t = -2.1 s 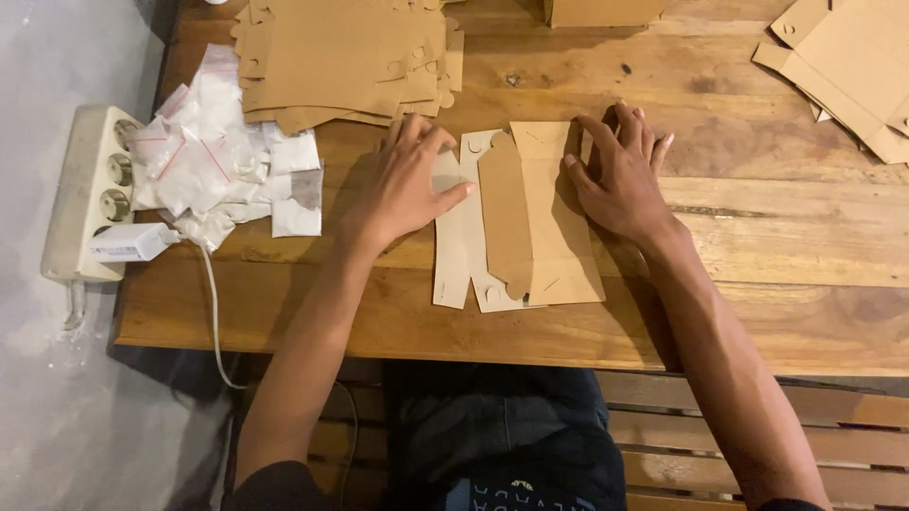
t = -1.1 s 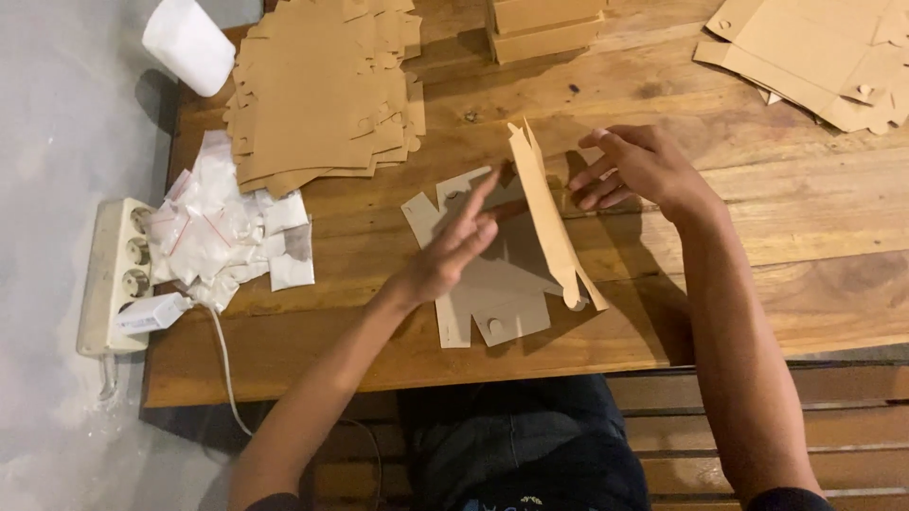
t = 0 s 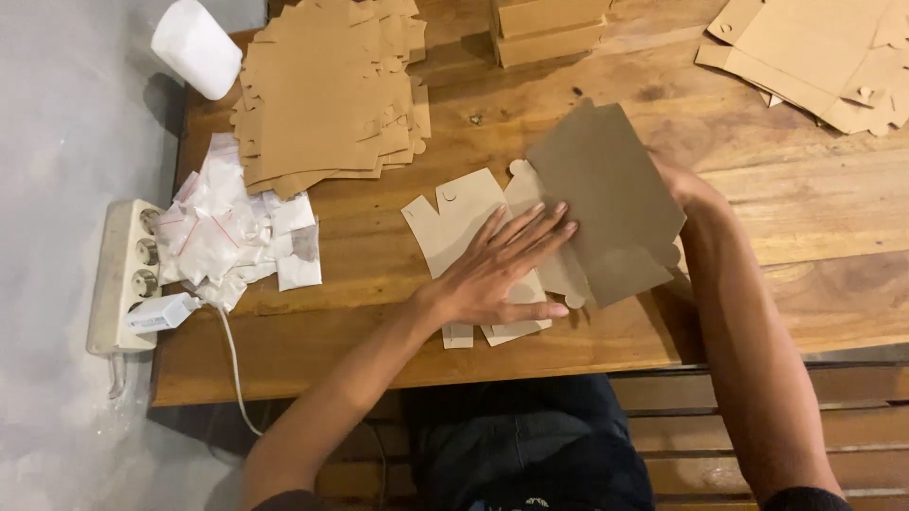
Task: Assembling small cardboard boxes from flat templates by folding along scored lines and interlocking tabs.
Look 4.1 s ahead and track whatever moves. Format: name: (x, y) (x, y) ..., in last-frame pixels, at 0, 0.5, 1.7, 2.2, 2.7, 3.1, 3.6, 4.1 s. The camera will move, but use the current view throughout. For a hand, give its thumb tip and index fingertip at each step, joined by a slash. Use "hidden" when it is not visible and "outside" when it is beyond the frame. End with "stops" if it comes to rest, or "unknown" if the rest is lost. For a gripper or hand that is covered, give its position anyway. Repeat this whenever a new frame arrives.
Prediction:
brown cardboard box template: (547, 234) (535, 239) (527, 243) (522, 253) (532, 250) (546, 252) (566, 251) (563, 255)
left hand: (561, 312)/(572, 223) (501, 245)/(495, 199) (403, 199)/(396, 175) (403, 162)/(395, 155) (435, 181)/(445, 178) (487, 223)/(494, 203) (511, 253)/(505, 223) (496, 211)/(477, 165)
right hand: (610, 140)/(589, 151) (705, 76)/(681, 76) (548, 210)/(530, 199) (534, 234)/(508, 221) (536, 235)/(510, 225) (537, 232)/(515, 231) (642, 106)/(622, 105) (520, 195)/(513, 153)

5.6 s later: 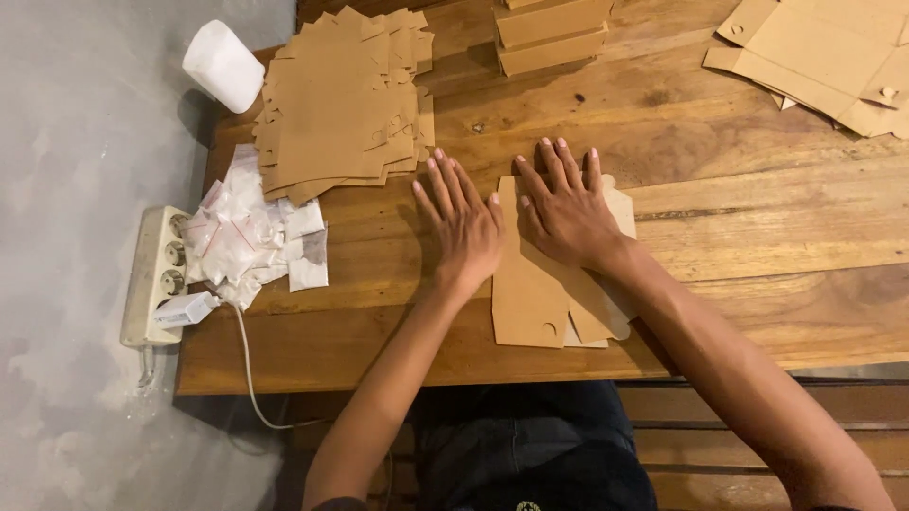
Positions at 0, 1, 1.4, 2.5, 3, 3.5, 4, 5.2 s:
left hand: (490, 198)/(452, 164) (497, 275)/(464, 232) (497, 226)/(468, 185) (490, 272)/(459, 228) (495, 205)/(465, 165) (495, 211)/(467, 169) (486, 268)/(457, 223) (495, 263)/(463, 219)

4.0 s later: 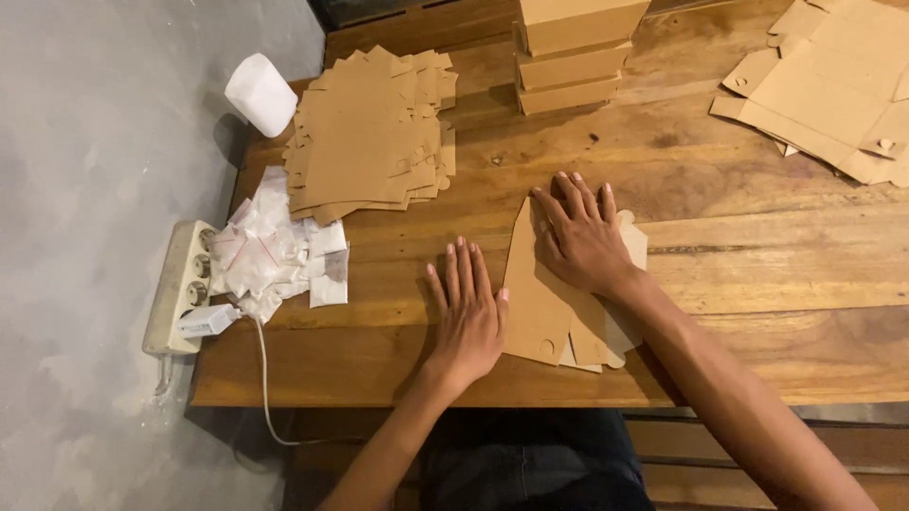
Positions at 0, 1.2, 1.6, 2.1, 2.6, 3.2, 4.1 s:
brown cardboard box template: (571, 284) (573, 290) (574, 292) (573, 291) (573, 288) (553, 278) (517, 269)
left hand: (501, 291)/(475, 247) (509, 287)/(480, 244) (508, 321)/(471, 277) (511, 229)/(482, 191) (612, 299)/(564, 204) (507, 261)/(450, 173) (434, 225)/(412, 196)
right hand: (541, 229)/(533, 193) (537, 229)/(533, 193) (537, 231)/(535, 194) (534, 230)/(534, 192) (643, 171)/(634, 154) (613, 175)/(611, 152) (602, 175)/(596, 159)

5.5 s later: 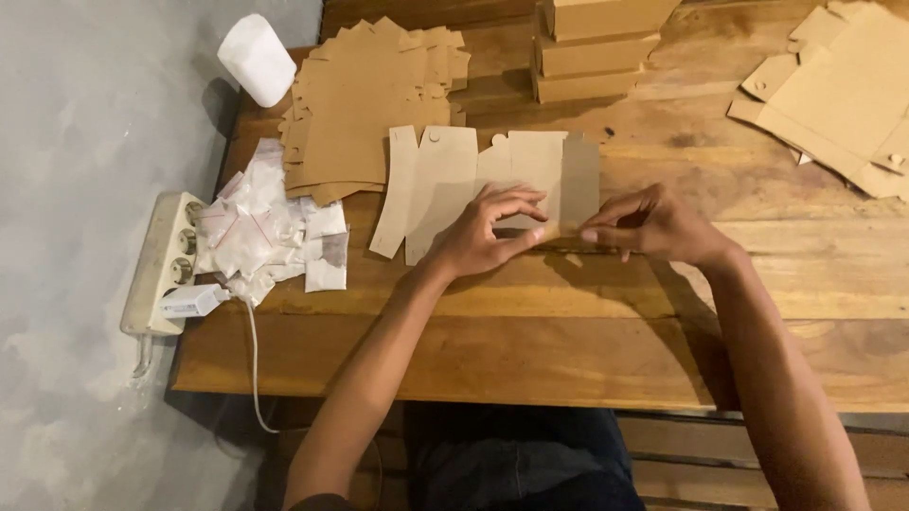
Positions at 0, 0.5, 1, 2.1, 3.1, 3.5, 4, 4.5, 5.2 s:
left hand: (547, 238)/(546, 223) (523, 216)/(531, 212) (534, 221)/(539, 208) (541, 217)/(547, 204) (544, 235)/(549, 204) (507, 259)/(508, 234) (514, 240)/(520, 232) (516, 228)/(522, 223) (524, 241)/(524, 215)
right hand: (586, 241)/(577, 230) (586, 207)/(582, 211) (566, 218)/(573, 212) (552, 232)/(568, 219) (555, 231)/(558, 221) (566, 215)/(572, 209) (562, 210)/(574, 217) (567, 205)/(569, 207) (555, 223)/(553, 226)

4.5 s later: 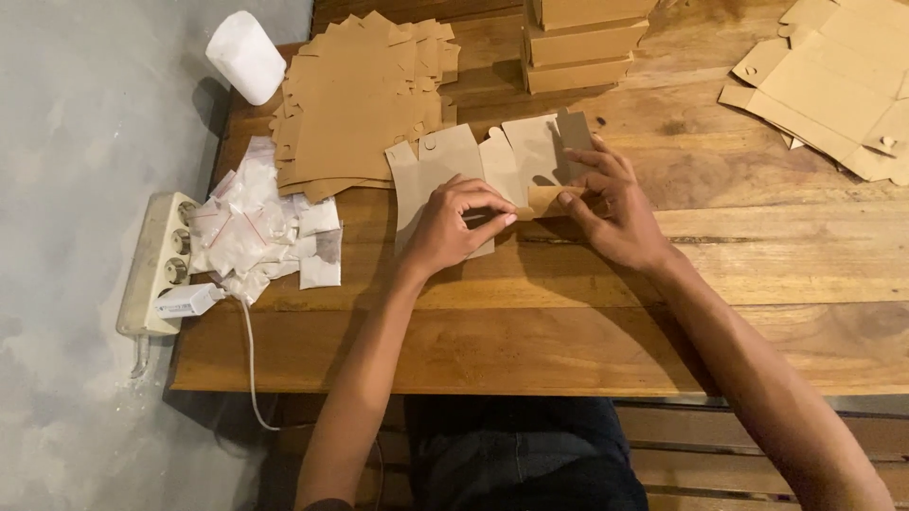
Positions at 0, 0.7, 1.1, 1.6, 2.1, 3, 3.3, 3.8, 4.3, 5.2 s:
brown cardboard box template: (491, 182) (488, 190) (487, 189) (488, 186) (487, 189) (486, 184) (501, 194) (555, 231) (554, 222) (559, 233)
left hand: (510, 219)/(515, 214) (519, 232)/(518, 207) (524, 231)/(516, 220) (529, 228)/(508, 224) (522, 240)/(515, 225) (521, 235)/(520, 221) (522, 245)/(524, 237) (499, 280)/(509, 283) (492, 197)/(488, 189) (489, 203)/(494, 202)
right hand: (560, 195)/(562, 197) (548, 213)/(546, 216) (547, 214)/(546, 217) (544, 216)/(543, 217) (542, 227)/(544, 218) (540, 228)/(552, 221) (582, 180)/(576, 192) (611, 206)/(590, 208) (569, 256)/(541, 256) (498, 293)/(477, 266)

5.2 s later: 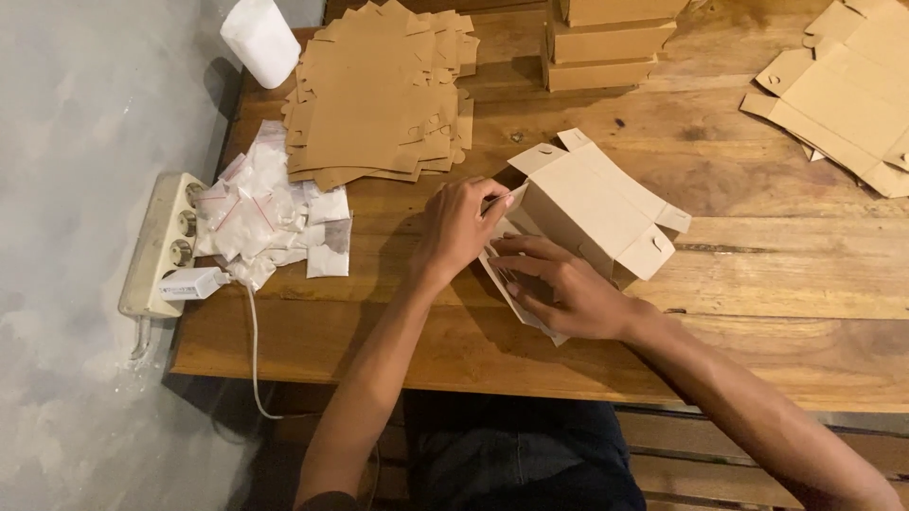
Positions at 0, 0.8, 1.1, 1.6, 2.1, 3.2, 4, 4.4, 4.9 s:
brown cardboard box template: (575, 234) (576, 234) (570, 229) (561, 198) (564, 193) (608, 217) stops
left hand: (504, 200)/(509, 199) (489, 206)/(490, 203) (489, 201)/(488, 198) (473, 182)/(473, 172) (480, 170)/(478, 164) (509, 230)/(513, 224) (528, 232)/(521, 225) (534, 242)/(529, 231) (536, 247)/(523, 234)
right hand: (510, 292)/(490, 264) (512, 287)/(493, 257) (516, 275)/(495, 247) (567, 270)/(565, 241) (547, 268)/(535, 251) (563, 243)/(558, 237) (569, 230)/(560, 235) (559, 233)/(553, 240) (553, 238)/(549, 243)

